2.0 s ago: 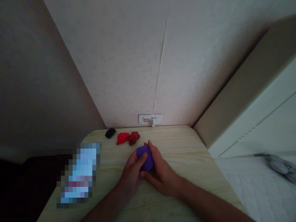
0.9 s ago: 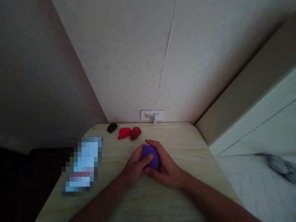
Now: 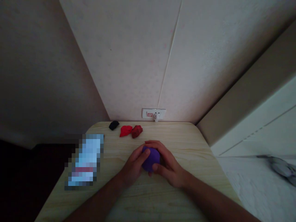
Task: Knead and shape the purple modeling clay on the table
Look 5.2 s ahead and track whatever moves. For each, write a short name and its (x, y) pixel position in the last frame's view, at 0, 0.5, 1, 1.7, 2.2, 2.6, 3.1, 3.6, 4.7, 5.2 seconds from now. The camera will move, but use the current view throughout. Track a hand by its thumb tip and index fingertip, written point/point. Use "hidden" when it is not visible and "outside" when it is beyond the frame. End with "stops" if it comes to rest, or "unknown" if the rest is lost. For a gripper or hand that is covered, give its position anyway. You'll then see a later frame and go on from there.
purple modeling clay: (151, 159) (150, 151) (151, 157) (152, 162) (152, 160) (157, 158) (152, 157) (148, 153) (152, 155) (150, 155)
left hand: (151, 149)/(154, 149) (150, 152)/(153, 149) (149, 155)/(151, 156) (151, 152)/(153, 153) (151, 152)/(149, 148) (156, 156)/(157, 154) (154, 153)/(155, 154) (148, 148)/(149, 147) (155, 153)/(153, 148) (154, 154)/(152, 148)
right hand: (153, 167)/(147, 146) (156, 154)/(152, 150) (154, 159)/(150, 156) (156, 158)/(151, 154) (154, 159)/(149, 148) (157, 155)/(151, 145) (154, 155)/(150, 140) (151, 160)/(151, 136) (145, 170)/(154, 134) (145, 175)/(149, 140)

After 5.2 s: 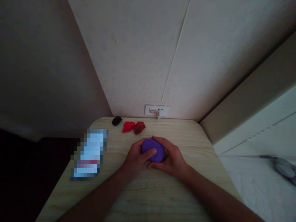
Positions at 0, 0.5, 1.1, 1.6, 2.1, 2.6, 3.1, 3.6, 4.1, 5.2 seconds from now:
left hand: (157, 150)/(154, 144) (158, 152)/(156, 146) (159, 155)/(157, 150) (164, 164)/(156, 151) (161, 166)/(160, 150) (162, 162)/(160, 149) (160, 148)/(158, 146) (159, 148)/(158, 146) (159, 148)/(157, 148) (159, 150)/(160, 150)
right hand: (148, 170)/(152, 137) (147, 172)/(151, 136) (147, 178)/(151, 139) (146, 179)/(150, 144) (148, 172)/(154, 133) (149, 168)/(151, 138) (147, 169)/(151, 137) (148, 169)/(151, 136) (152, 160)/(149, 139) (157, 147)/(152, 142)

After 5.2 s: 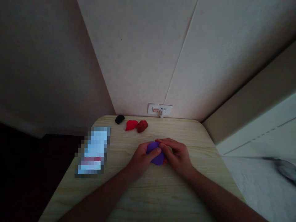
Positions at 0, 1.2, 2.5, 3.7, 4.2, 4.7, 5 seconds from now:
left hand: (162, 149)/(163, 148) (161, 147)/(160, 147) (160, 147)/(159, 142) (160, 146)/(162, 147) (162, 154)/(163, 146) (162, 153)/(161, 149) (163, 154)/(160, 148)
right hand: (160, 145)/(156, 141) (158, 154)/(150, 141) (164, 145)/(156, 138) (160, 151)/(152, 140) (151, 170)/(156, 143) (152, 168)/(154, 142) (155, 179)/(154, 137)

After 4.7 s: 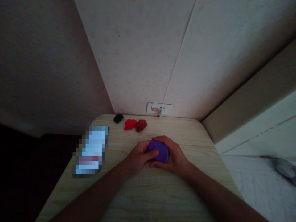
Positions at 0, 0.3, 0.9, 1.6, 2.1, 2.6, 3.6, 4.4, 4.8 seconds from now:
purple modeling clay: (159, 152) (156, 151) (156, 155) (161, 147) (156, 140) (155, 140) (156, 155) (155, 158) (156, 160)
left hand: (161, 152)/(160, 148) (162, 154)/(159, 148) (162, 161)/(162, 152) (163, 157)/(162, 142) (160, 149)/(159, 142) (159, 146)/(158, 142) (155, 143)/(152, 153) (153, 143)/(152, 156) (152, 144)/(152, 156)
right hand: (151, 168)/(153, 141) (154, 178)/(153, 136) (158, 175)/(151, 142) (157, 168)/(160, 137) (157, 152)/(159, 144) (156, 151)/(155, 157) (159, 146)/(164, 157) (156, 152)/(156, 151) (156, 153)/(151, 148)

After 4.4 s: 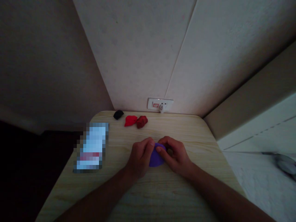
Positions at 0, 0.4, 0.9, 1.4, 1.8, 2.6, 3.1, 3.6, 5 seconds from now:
purple modeling clay: (156, 155) (156, 156) (157, 151) (159, 144) (161, 143) (160, 146) (159, 145) (161, 144) (156, 140)
left hand: (154, 140)/(152, 153) (153, 140)/(153, 153) (153, 138)/(152, 150) (158, 141)/(158, 146) (163, 147)/(161, 148) (157, 140)/(158, 144) (157, 144)/(160, 142) (156, 141)/(160, 141) (151, 134)/(153, 133)
right hand: (157, 149)/(157, 147) (157, 149)/(152, 144) (158, 145)/(155, 139) (163, 137)/(160, 135) (167, 133)/(165, 139) (166, 138)/(163, 144) (163, 143)/(158, 142) (166, 136)/(161, 137) (163, 150)/(158, 128)

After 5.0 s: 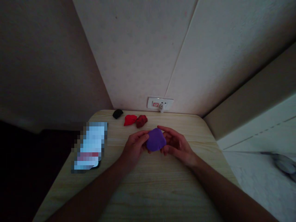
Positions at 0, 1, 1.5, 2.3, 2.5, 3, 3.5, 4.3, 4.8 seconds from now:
left hand: (151, 134)/(153, 133) (161, 146)/(156, 133) (159, 143)/(155, 132) (161, 156)/(159, 136) (163, 155)/(159, 137) (157, 141)/(154, 133) (161, 148)/(153, 134) (155, 142)/(156, 133) (155, 141)/(156, 135)
right hand: (164, 150)/(158, 128) (159, 147)/(158, 127) (156, 156)/(155, 132) (161, 138)/(160, 143) (160, 140)/(159, 142) (155, 155)/(157, 127) (152, 167)/(153, 132) (160, 144)/(160, 136) (160, 144)/(157, 133)

